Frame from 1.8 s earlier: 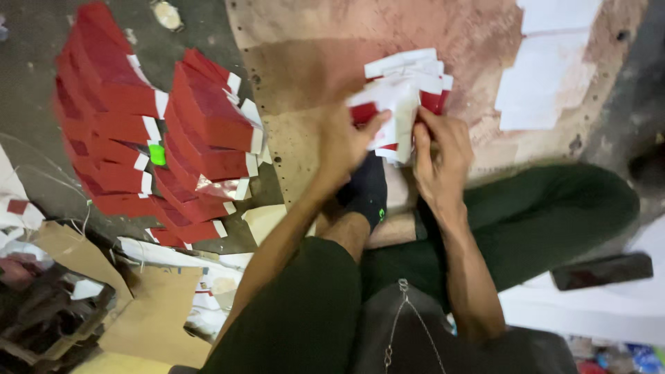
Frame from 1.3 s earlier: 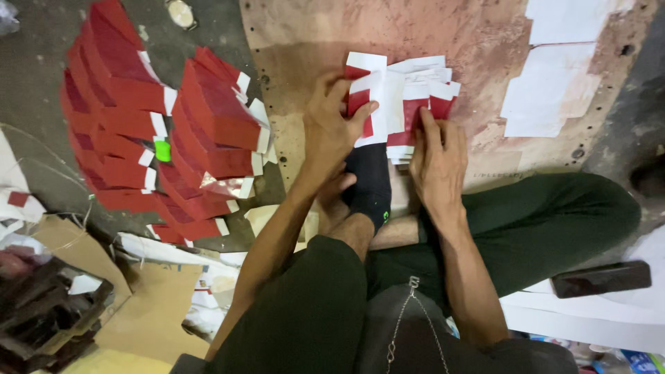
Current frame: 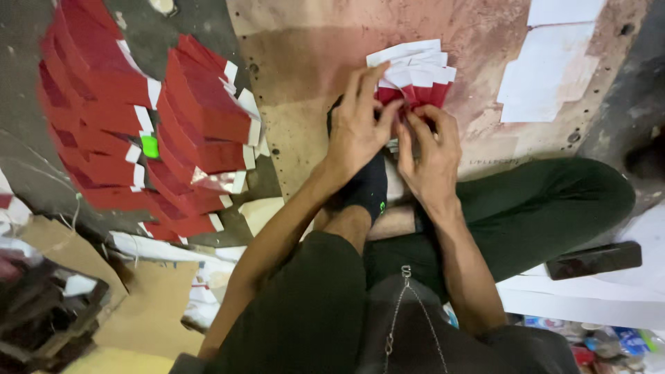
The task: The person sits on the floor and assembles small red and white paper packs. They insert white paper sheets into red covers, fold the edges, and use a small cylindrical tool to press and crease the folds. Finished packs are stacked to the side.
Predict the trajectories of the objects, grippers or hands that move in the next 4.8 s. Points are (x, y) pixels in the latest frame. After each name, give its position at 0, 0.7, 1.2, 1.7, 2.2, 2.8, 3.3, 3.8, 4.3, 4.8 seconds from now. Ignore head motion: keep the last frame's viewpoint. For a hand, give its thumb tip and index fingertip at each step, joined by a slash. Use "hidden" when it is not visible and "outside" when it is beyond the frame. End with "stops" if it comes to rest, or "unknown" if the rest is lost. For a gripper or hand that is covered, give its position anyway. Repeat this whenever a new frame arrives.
stack of red and white paper blanks: (412, 96) (407, 106) (414, 120) (412, 101) (429, 77) (391, 105) (421, 117) (427, 88) (432, 89) (426, 91)
left hand: (398, 114)/(387, 80) (406, 130)/(408, 81) (403, 135)/(404, 79) (409, 117)/(413, 34) (392, 87)/(381, 51) (409, 120)/(408, 107) (430, 149)/(412, 66) (429, 128)/(421, 50) (431, 99)/(425, 63) (398, 120)/(398, 76)
right hand: (408, 136)/(415, 121) (433, 81)/(457, 35) (456, 85)/(478, 49) (413, 136)/(431, 94) (423, 105)/(472, 32) (435, 87)/(434, 72) (506, 131)/(494, 54) (468, 129)/(481, 61) (465, 98)/(514, 60) (469, 69)/(472, 38)

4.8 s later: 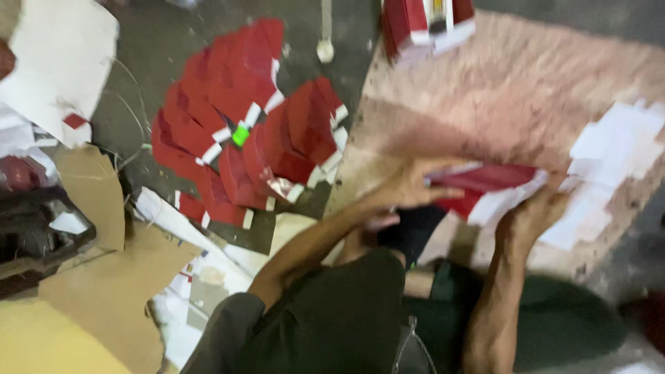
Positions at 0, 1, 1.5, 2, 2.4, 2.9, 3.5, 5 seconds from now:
stack of red and white paper blanks: (486, 189) (490, 157) (487, 172) (490, 162) (497, 163) (457, 170) (479, 176) (458, 191)
left hand: (457, 201)/(470, 170) (487, 179)/(485, 134) (477, 177)/(482, 143) (479, 177)/(480, 138) (481, 173)/(485, 140) (459, 170)/(463, 162) (471, 177)/(474, 158) (452, 197)/(461, 183)
right hand: (526, 186)/(529, 169) (511, 204)/(556, 174) (504, 181)/(545, 163) (465, 214)/(536, 184) (479, 191)/(535, 165) (459, 203)/(491, 169) (468, 188)/(523, 172) (470, 207)/(479, 184)

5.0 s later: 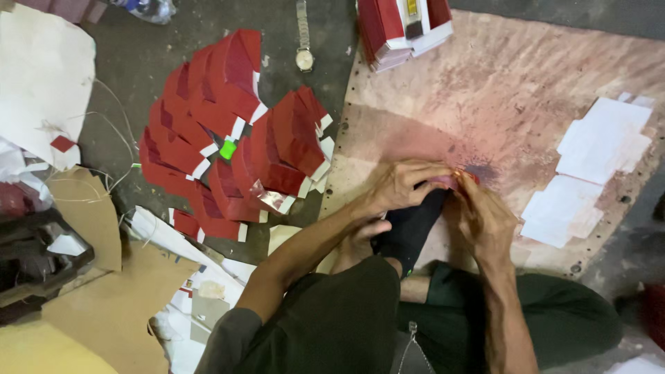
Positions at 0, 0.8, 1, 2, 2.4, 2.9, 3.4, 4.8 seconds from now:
stack of red and white paper blanks: (449, 181) (447, 164) (463, 164) (452, 181) (467, 188) (467, 164) (492, 137) (481, 136)
left hand: (443, 187)/(452, 172) (447, 178)/(456, 158) (450, 179)/(455, 153) (455, 182)/(465, 166) (456, 181)/(462, 173) (453, 166)/(459, 142) (435, 167)/(469, 132) (449, 157)/(466, 130)
right hand: (461, 197)/(470, 172) (463, 190)/(484, 158) (464, 189)/(518, 166) (471, 181)/(487, 164) (472, 182)/(490, 161) (517, 159)/(517, 150) (513, 147)/(564, 119) (449, 171)/(476, 143)

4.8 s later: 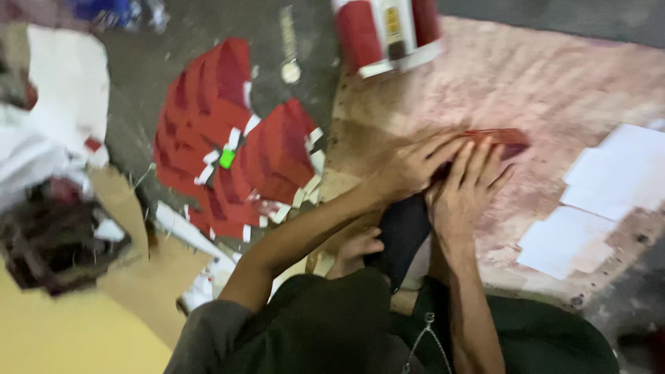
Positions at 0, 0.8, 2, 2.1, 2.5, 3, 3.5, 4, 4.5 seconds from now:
stack of red and white paper blanks: (480, 145) (598, 161) (571, 183) (571, 182) (614, 215) (577, 199) (567, 172) stops
left hand: (445, 167)/(462, 140) (587, 160)/(602, 143) (534, 200)/(571, 181) (536, 204)/(576, 186) (578, 228)/(620, 215) (543, 218)/(573, 198) (537, 192)/(554, 168) (532, 184)/(563, 162) (540, 187)/(571, 152)
right hand: (447, 180)/(474, 153) (552, 166)/(635, 156) unknown

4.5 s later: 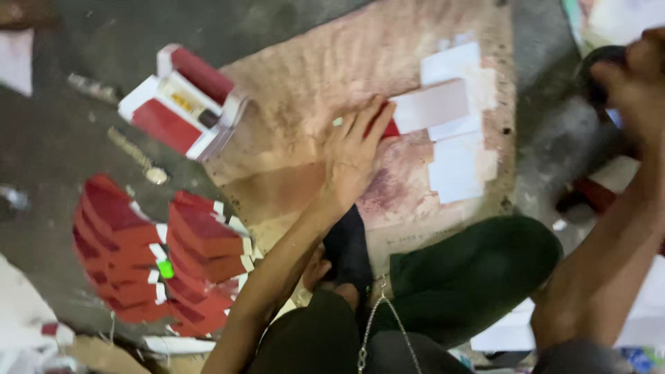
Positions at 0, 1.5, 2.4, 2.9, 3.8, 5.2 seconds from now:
stack of red and white paper blanks: (403, 112) (400, 126) (396, 118) (387, 114) (393, 131) (416, 111)
dark round pressing tool: (611, 77) (429, 131) (411, 115) (447, 107) (480, 144) outside
left hand: (395, 138)/(391, 101) (391, 147)/(373, 104) (391, 145)/(379, 102) (376, 135)/(398, 114) (395, 154)/(379, 130) (390, 106)/(398, 82)
right hand: (619, 57)/(655, 40) (415, 147)/(438, 113) (407, 141)/(426, 111) (446, 116)/(480, 90) (494, 130)/(519, 114) (494, 109)/(521, 77)

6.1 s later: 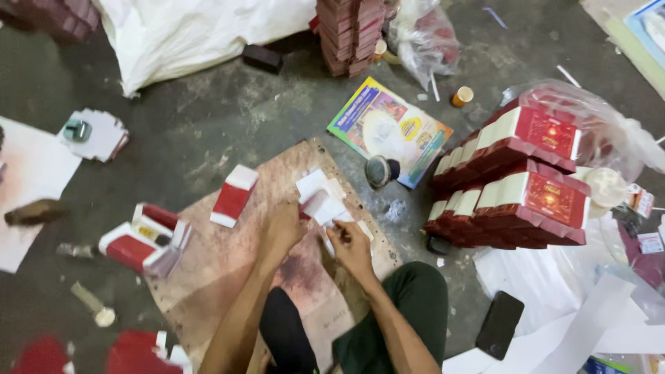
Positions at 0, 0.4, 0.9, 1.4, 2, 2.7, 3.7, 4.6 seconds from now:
stack of red and white paper blanks: (314, 205) (315, 203) (315, 196) (316, 198) (313, 214) (302, 207) stops
left hand: (316, 212)/(310, 194) (316, 203)/(313, 189) (306, 208)/(306, 196) (301, 204)/(305, 188) (293, 219)/(303, 204) (306, 228)/(304, 202) stops
right hand: (331, 230)/(336, 217) (333, 200)/(337, 194) (319, 208)/(325, 205) (320, 214)/(328, 221) (451, 179)/(443, 171) (324, 198)/(329, 186) (320, 197)/(327, 185) (321, 193)/(325, 187)

